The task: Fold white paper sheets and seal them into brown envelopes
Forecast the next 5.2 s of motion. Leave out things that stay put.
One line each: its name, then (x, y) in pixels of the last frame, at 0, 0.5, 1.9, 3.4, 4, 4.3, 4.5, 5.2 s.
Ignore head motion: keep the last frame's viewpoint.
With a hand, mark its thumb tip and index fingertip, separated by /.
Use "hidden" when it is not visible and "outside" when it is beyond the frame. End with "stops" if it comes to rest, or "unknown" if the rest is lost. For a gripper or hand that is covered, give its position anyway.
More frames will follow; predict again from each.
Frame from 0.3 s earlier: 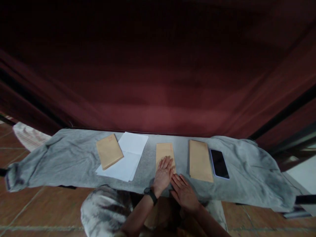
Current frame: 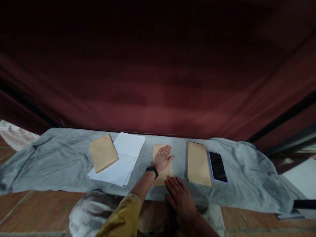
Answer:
left hand: (173, 157)/(172, 149) (171, 167)/(172, 157) (169, 200)/(174, 186) (173, 158)/(171, 149) (171, 181)/(173, 170) (170, 201)/(172, 182) (169, 204)/(172, 185) (163, 204)/(165, 185)
right hand: (169, 196)/(165, 183) (170, 195)/(165, 184) (166, 163)/(167, 154) (172, 196)/(167, 185) (175, 195)/(170, 185) (176, 195)/(171, 185) (174, 194)/(169, 183) (174, 197)/(171, 183)

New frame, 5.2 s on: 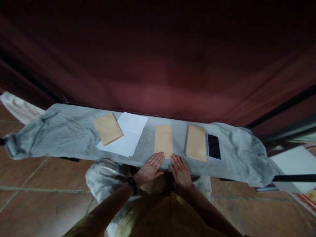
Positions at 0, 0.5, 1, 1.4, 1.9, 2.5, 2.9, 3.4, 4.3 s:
left hand: (163, 172)/(165, 158) (167, 157)/(169, 149) (173, 136)/(171, 128) (168, 153)/(170, 143) (167, 157)/(170, 148) (165, 158)/(170, 149) (166, 169)/(168, 157) (170, 169)/(173, 158) (166, 173)/(164, 158)
right hand: (172, 167)/(171, 157) (166, 165)/(165, 157) (169, 166)/(166, 156) (168, 166)/(167, 157) (181, 156)/(180, 150) (171, 161)/(170, 150) (166, 156)/(164, 147) (165, 137)/(168, 130) (172, 170)/(171, 158)

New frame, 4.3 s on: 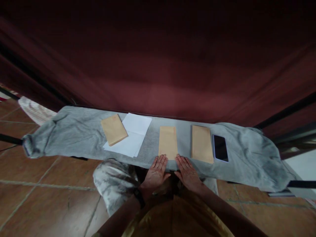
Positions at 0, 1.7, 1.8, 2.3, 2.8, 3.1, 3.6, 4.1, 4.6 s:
brown envelope: (168, 142) (168, 142) (168, 141) (168, 140) (176, 141) (171, 145) stops
left hand: (171, 174)/(169, 159) (169, 172)/(167, 156) (169, 171)/(167, 156) (166, 155)/(164, 153) (176, 157)/(173, 155) (167, 156)/(164, 154) (163, 158)/(160, 149) (176, 168)/(176, 157) (176, 178)/(175, 167)

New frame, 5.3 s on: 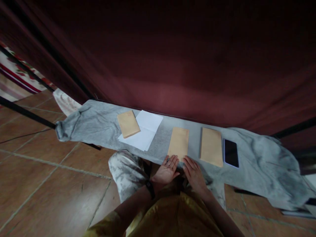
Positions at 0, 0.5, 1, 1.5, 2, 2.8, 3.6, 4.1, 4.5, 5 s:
brown envelope: (179, 144) (179, 144) (179, 143) (209, 139) (212, 147) stops
white paper sheet: (145, 130) (145, 130) (145, 130) (145, 130) (145, 130) (145, 130) (145, 130) (145, 130) (145, 130) (159, 133)
left hand: (179, 174)/(180, 161) (173, 169)/(180, 162) (175, 170)/(180, 161) (170, 167)/(176, 159) (162, 158)/(164, 148) (149, 146)/(144, 141) (149, 146)/(146, 142) (147, 148)/(147, 142) (147, 147)/(147, 144) (169, 151)/(173, 145)
right hand: (186, 169)/(183, 160) (187, 159)/(187, 159) (186, 159)/(184, 156) (217, 155)/(217, 154) (222, 162)/(225, 160) (202, 148)/(207, 139) (184, 157)/(183, 149) stops

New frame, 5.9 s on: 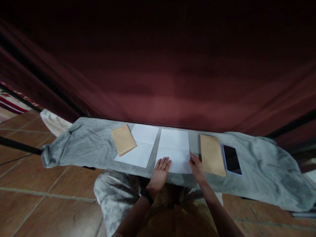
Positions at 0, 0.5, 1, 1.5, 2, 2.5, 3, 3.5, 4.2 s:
left hand: (164, 171)/(171, 162) (168, 169)/(171, 156) (165, 160)/(162, 150) (177, 160)/(175, 150) (166, 158)/(163, 148) (165, 158)/(164, 148) (165, 158)/(160, 149) (170, 162)/(169, 152) (164, 160)/(161, 151)
right hand: (191, 160)/(189, 155) (168, 158)/(166, 151) (178, 159)/(181, 151) (182, 162)/(187, 153) (177, 159)/(181, 151) (173, 159)/(176, 150) (183, 162)/(187, 153) (179, 162)/(181, 154) (182, 162)/(186, 153)

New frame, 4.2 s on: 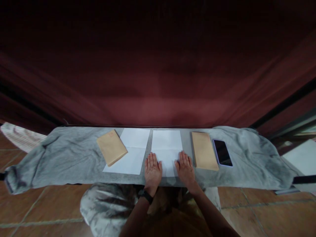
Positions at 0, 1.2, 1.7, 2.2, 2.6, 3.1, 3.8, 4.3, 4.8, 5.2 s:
left hand: (159, 163)/(154, 154) (164, 138)/(157, 132) (162, 138)/(159, 132) (162, 137)/(157, 132) (171, 139)/(168, 133) (161, 140)/(156, 134) (163, 153)/(159, 145) (160, 154)/(158, 145) (160, 155)/(157, 147) (155, 163)/(152, 154)
right hand: (177, 163)/(180, 153) (173, 137)/(177, 131) (164, 138)/(164, 134) (174, 138)/(176, 132) (174, 138)/(176, 132) (173, 138)/(176, 132) (174, 138)/(176, 132) (162, 154)/(163, 147) (175, 161)/(176, 152) (178, 163)/(181, 153)

